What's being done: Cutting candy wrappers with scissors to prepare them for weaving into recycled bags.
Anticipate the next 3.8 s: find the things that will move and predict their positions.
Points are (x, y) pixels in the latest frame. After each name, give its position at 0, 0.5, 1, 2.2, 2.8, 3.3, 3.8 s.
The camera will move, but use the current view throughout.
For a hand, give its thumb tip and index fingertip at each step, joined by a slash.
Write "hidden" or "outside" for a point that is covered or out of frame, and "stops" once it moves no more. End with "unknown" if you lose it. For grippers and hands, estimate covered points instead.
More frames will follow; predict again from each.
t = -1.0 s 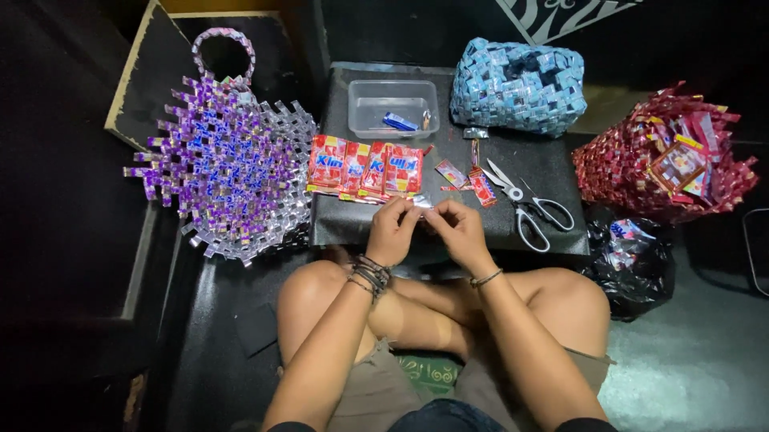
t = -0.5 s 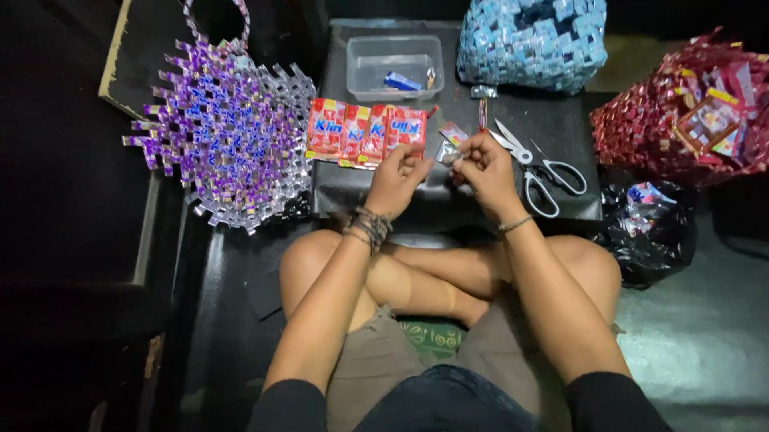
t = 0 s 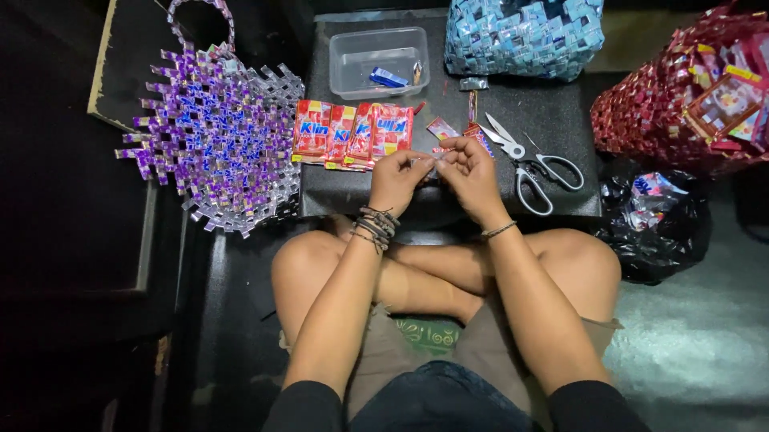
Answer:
small silver foil wrapper piece: (436, 160) (431, 166) (439, 157) (433, 162) (441, 162) (430, 161) (420, 162)
left hand: (430, 160)/(428, 156) (424, 160)/(423, 156) (434, 158)/(428, 153) (424, 157)/(425, 155) (428, 159)/(428, 161) (420, 157)/(418, 153) (414, 159)/(416, 156)
right hand: (441, 164)/(443, 144) (441, 156)/(441, 154) (452, 150)/(449, 147) (443, 156)/(437, 153) (450, 151)/(434, 151) (440, 158)/(431, 152) (420, 162)/(415, 151)

